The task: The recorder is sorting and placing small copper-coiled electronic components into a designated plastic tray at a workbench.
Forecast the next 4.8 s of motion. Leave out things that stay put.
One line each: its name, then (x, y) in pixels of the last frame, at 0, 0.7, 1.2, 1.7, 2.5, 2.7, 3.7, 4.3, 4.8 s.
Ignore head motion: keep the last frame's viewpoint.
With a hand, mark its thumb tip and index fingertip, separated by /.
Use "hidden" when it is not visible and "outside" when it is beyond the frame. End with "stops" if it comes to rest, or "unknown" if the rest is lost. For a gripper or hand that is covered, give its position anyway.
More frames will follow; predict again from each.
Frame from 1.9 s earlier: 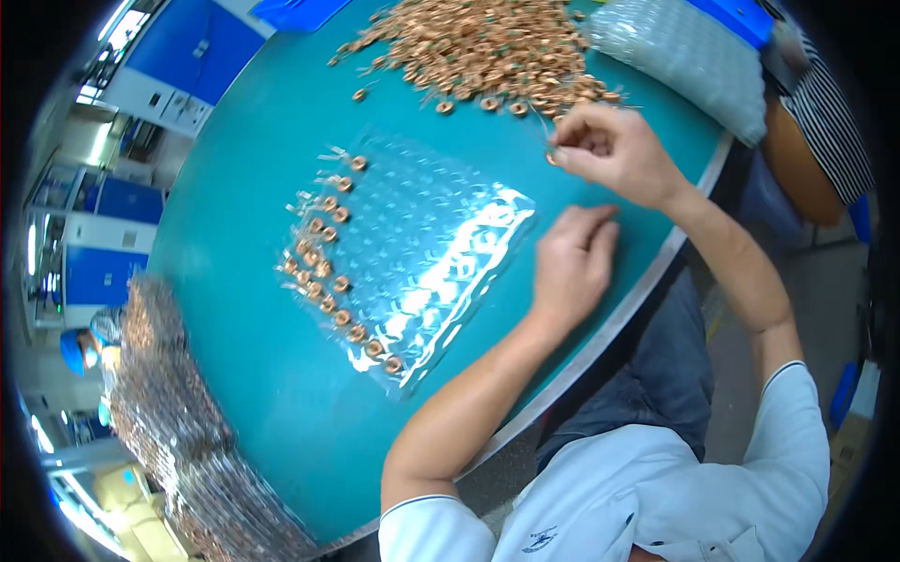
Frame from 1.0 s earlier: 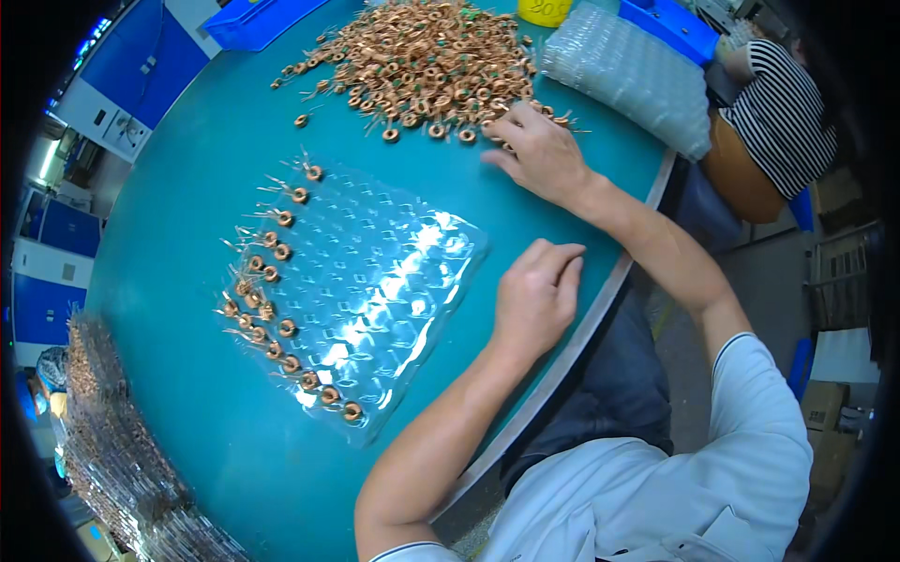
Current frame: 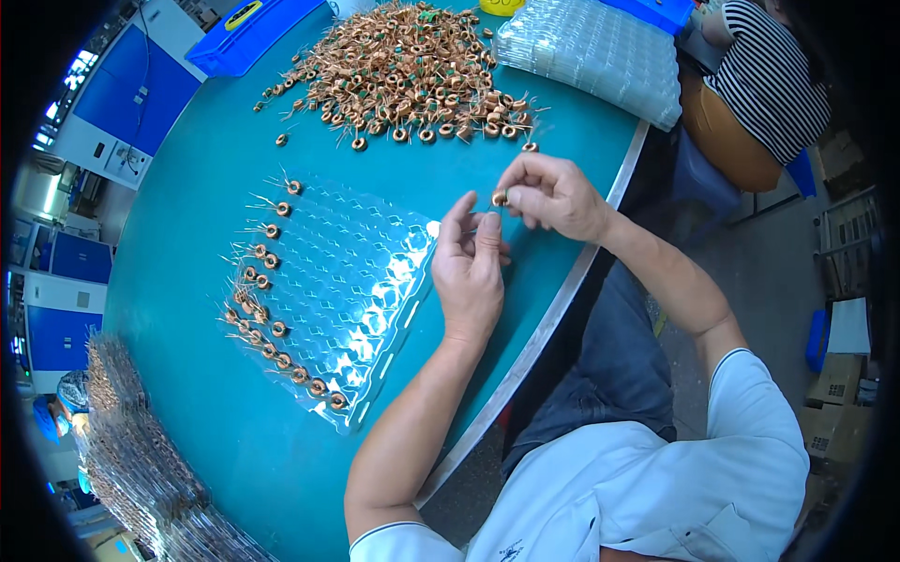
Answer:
copper-wound ring coil with wire leads: (499, 198) (535, 220) (549, 223) (549, 221) (551, 221) (549, 222) (552, 195) (551, 213) (549, 230)
left hand: (495, 214)/(475, 195) (522, 234)/(520, 235) (525, 238)/(521, 243) (512, 227)/(515, 236) (533, 232)/(535, 236) (525, 225)/(528, 236) (506, 216)/(492, 197) (537, 232)/(521, 208) (540, 233)/(531, 224)
right hand: (510, 190)/(501, 193) (533, 244)/(527, 221) (544, 245)/(541, 223) (541, 241)/(542, 215) (547, 247)/(545, 216) (543, 244)/(546, 217) (550, 207)/(542, 192) (549, 215)/(548, 205) (551, 252)/(552, 226)

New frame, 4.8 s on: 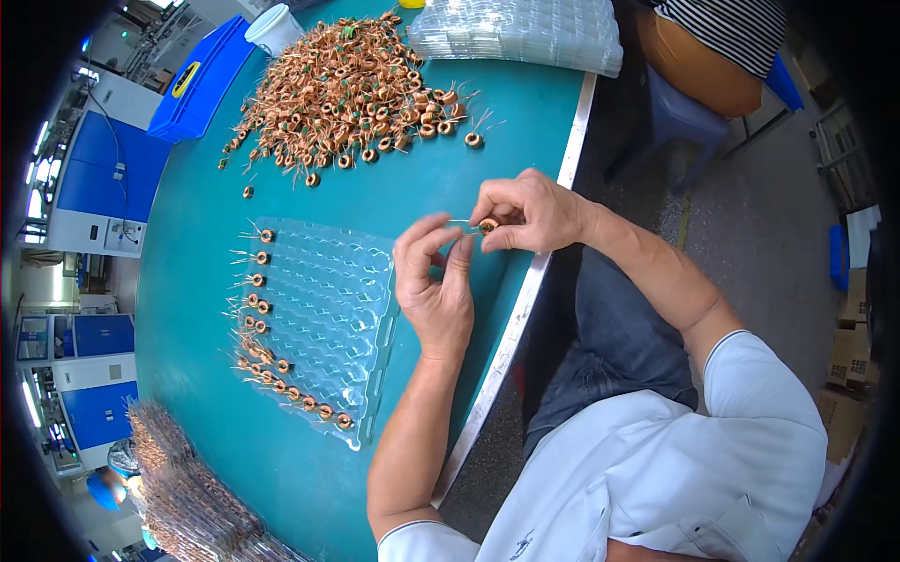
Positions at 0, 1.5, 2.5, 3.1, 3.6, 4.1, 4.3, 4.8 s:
copper-wound ring coil with wire leads: (488, 225) (495, 239) (273, 234) stops
copper-wound ring coil with wire leads: (472, 139) (472, 139) hidden (462, 138) (483, 199) (485, 214) (489, 202) (482, 211)
left hand: (466, 236)/(455, 231) (501, 252)/(491, 235) (408, 247)/(403, 230) (435, 237)/(434, 221) (448, 229)/(436, 206) (455, 238)/(456, 238) (441, 228)/(433, 214) (458, 228)/(450, 215)
right hand: (488, 250)/(485, 222) (479, 223)/(481, 224) (235, 247)/(243, 241) (451, 152)/(451, 132) (472, 196)/(469, 197) (481, 234)/(476, 213) (478, 227)/(478, 201) (475, 238)/(463, 203)

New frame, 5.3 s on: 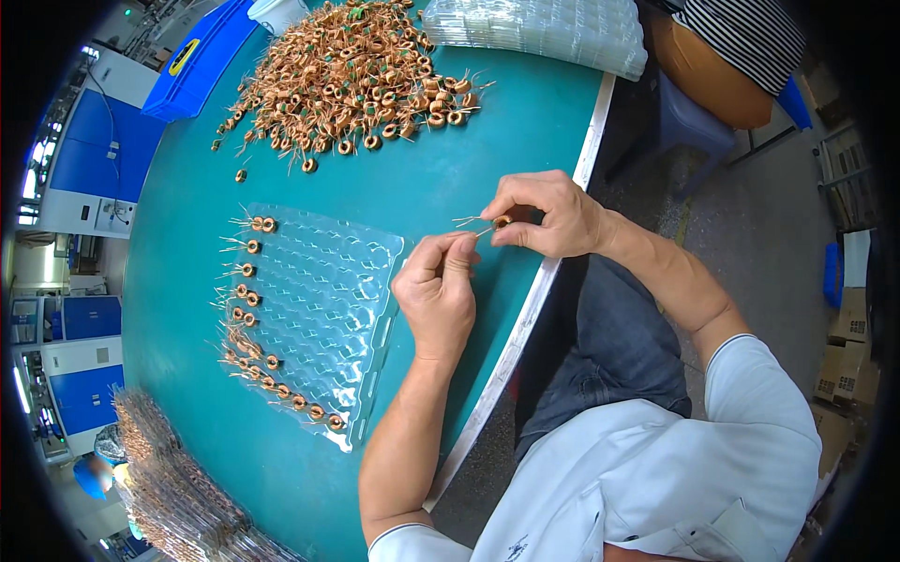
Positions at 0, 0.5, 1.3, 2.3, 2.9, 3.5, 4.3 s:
copper-wound ring coil with wire leads: (502, 221) (504, 228) (501, 202) (498, 219) (494, 229) (477, 233) (478, 199)
left hand: (464, 235)/(470, 238) (480, 235)/(475, 234) (490, 234)/(481, 221) (478, 235)/(471, 230) (462, 233)/(456, 233) (489, 247)/(474, 215) (484, 236)/(476, 223)
right hand: (496, 242)/(491, 216) (499, 243)/(497, 222) (492, 191)/(492, 201) (496, 236)/(491, 214) (498, 247)/(488, 223) (492, 227)/(481, 199) (476, 196)/(471, 190)

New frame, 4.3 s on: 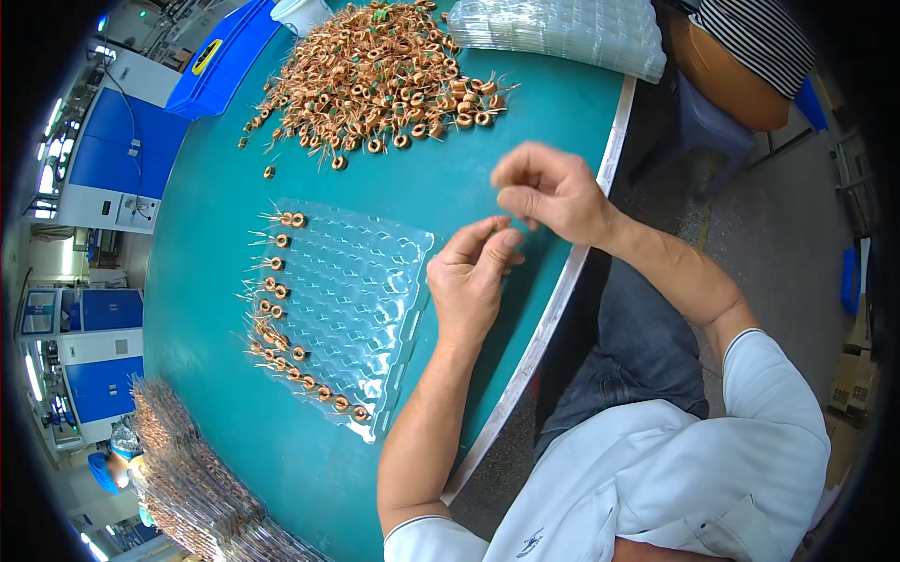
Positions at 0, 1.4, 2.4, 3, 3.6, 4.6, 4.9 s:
copper-wound ring coil with wire leads: (506, 198) (288, 244) stops
copper-wound ring coil with green core: hidden (473, 106) (496, 190) (509, 210) (516, 205) (511, 205) (515, 214)
left hand: (511, 233)/(504, 221) (478, 228)/(478, 215) (478, 226)/(466, 208) (495, 230)/(487, 219) (502, 238)/(503, 223) (527, 242)/(496, 218) (504, 240)/(493, 229)
right hand: (505, 195)/(500, 189) (469, 122)/(466, 98) (482, 178)/(482, 183) (506, 219)/(498, 208) (511, 206)/(503, 204) (508, 208)/(499, 199) (510, 218)/(504, 210)

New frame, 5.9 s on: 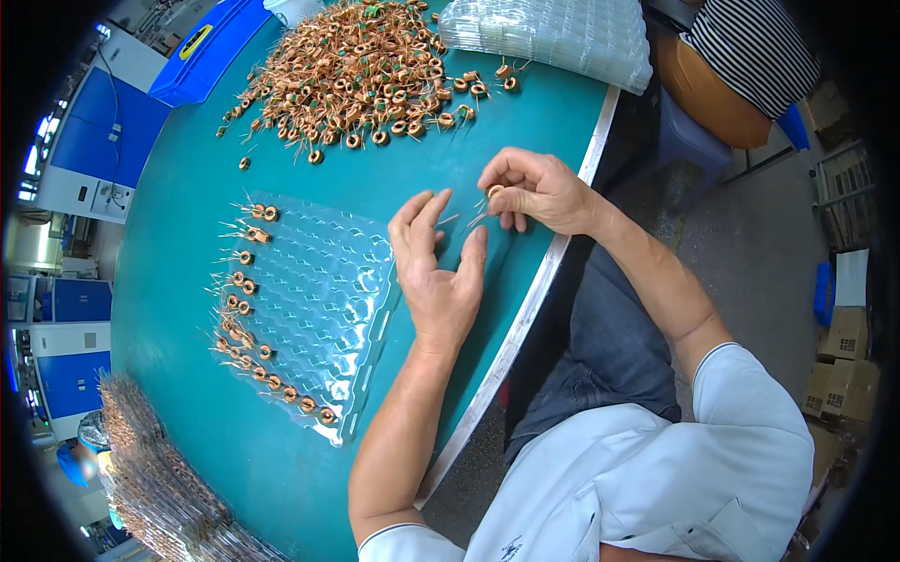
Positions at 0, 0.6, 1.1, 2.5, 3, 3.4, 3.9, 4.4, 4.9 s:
copper-wound ring coil with green core: (495, 192) (505, 207) (511, 214) (488, 236) (478, 225) (456, 214) (487, 208) (494, 210) (507, 217)
left hand: (474, 229)/(448, 195) (483, 228)/(478, 216) (467, 226)/(461, 222) (502, 244)/(494, 228) (492, 235)/(484, 218) (459, 217)/(452, 194) (455, 225)/(454, 206) (464, 228)/(468, 219) (471, 234)/(473, 234)
right hand: (491, 196)/(484, 187) (496, 230)/(492, 209) (500, 238)/(504, 209) (483, 212)/(483, 213) (473, 187)/(461, 182) (464, 225)/(450, 206) (484, 200)/(471, 203) (490, 210)/(477, 212) (492, 219)/(485, 223)

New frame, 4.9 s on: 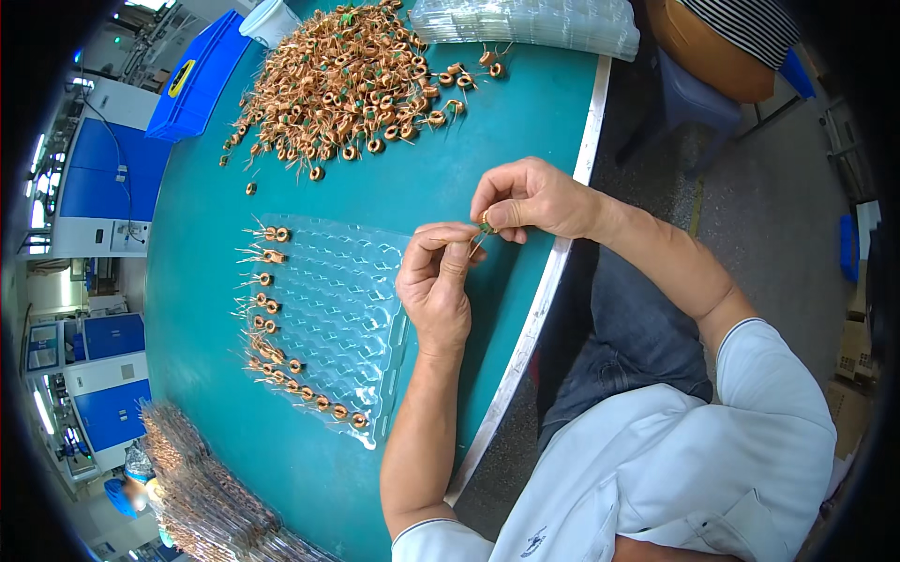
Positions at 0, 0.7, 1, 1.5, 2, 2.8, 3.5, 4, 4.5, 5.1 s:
copper-wound ring coil with green core: (488, 222) (490, 184) (485, 205) (488, 204) (447, 204) (248, 289) (269, 288) stops
copper-wound ring coil with green core: (456, 107) (456, 107) (456, 107) (456, 107) (456, 107) (456, 107) (456, 107) (480, 110) (507, 217) (513, 224)
left hand: (463, 239)/(466, 237) (424, 233)/(410, 213) (448, 226)/(443, 220) (456, 223)/(454, 224) (439, 222)/(438, 212) (443, 248)/(441, 234) (463, 231)/(461, 224) (465, 227)/(460, 216) (479, 229)/(472, 229) (491, 242)/(489, 238)
right hand: (484, 219)/(479, 223) (491, 180)/(480, 176) (488, 209)/(477, 195) (487, 207)/(482, 197) (452, 199)/(443, 190) (249, 293)/(248, 289) (447, 122)/(436, 99) (476, 113)/(466, 106) (506, 234)/(479, 204) (514, 231)/(507, 216)

